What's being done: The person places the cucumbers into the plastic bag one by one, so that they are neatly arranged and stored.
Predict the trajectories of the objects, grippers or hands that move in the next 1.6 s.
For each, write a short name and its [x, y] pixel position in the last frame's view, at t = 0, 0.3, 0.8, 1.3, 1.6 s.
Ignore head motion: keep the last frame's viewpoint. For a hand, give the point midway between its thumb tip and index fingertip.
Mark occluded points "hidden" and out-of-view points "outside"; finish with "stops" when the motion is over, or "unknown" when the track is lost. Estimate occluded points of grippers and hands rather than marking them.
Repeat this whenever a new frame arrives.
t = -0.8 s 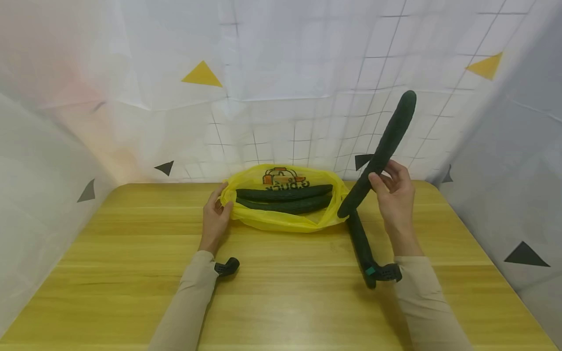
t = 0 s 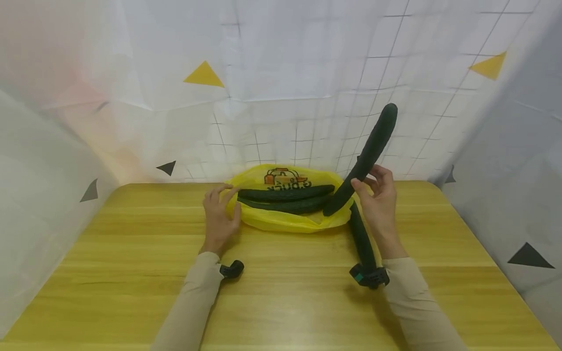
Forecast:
dark green cucumber: [366, 162] [361, 164] [344, 167] [322, 174] [320, 173]
left hand: [246, 195] [261, 214] stops
right hand: [366, 173] [362, 174] [349, 177] [332, 183] [329, 180]

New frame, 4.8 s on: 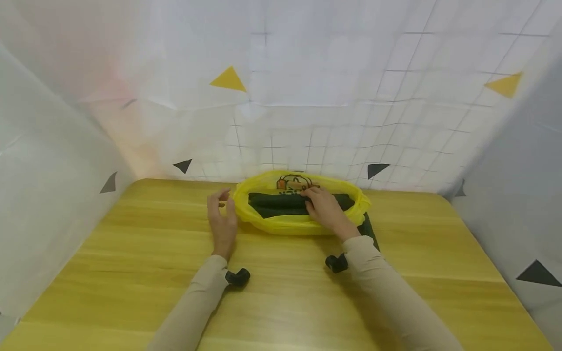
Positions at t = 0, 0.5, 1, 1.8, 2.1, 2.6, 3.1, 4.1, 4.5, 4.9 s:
dark green cucumber: [370, 244] [370, 244] [370, 244] [370, 244] [370, 244] [370, 244] [383, 248] [390, 249] [396, 246] [399, 234]
left hand: [237, 195] [240, 192] [249, 194] stops
right hand: [308, 198] [309, 198] [315, 198] [365, 203] [375, 212] [372, 228] [370, 232] [376, 229] [378, 229] [387, 221]

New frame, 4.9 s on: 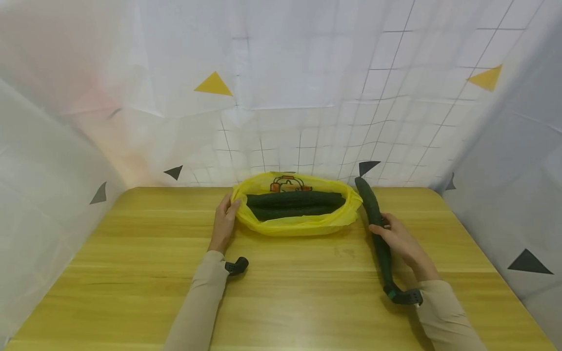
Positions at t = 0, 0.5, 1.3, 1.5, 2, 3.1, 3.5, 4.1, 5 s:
dark green cucumber: [378, 232] [384, 211] [387, 185] [384, 179] [370, 168] [365, 155] [360, 157] [339, 165] [317, 172]
right hand: [379, 218] [389, 206] [388, 186] [384, 183] [373, 177] [363, 169] [355, 173] [342, 180] [331, 190]

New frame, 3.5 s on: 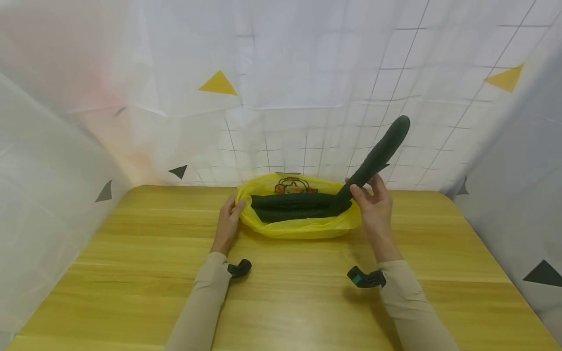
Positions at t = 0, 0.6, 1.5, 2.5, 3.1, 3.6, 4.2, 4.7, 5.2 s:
dark green cucumber: [371, 167] [349, 173] [327, 181] [306, 194] [295, 206] [293, 210] [293, 216] [295, 219] [296, 222]
right hand: [363, 176] [348, 183] [337, 193] [322, 202] [312, 209] [309, 213] [308, 217] [307, 221] [308, 223]

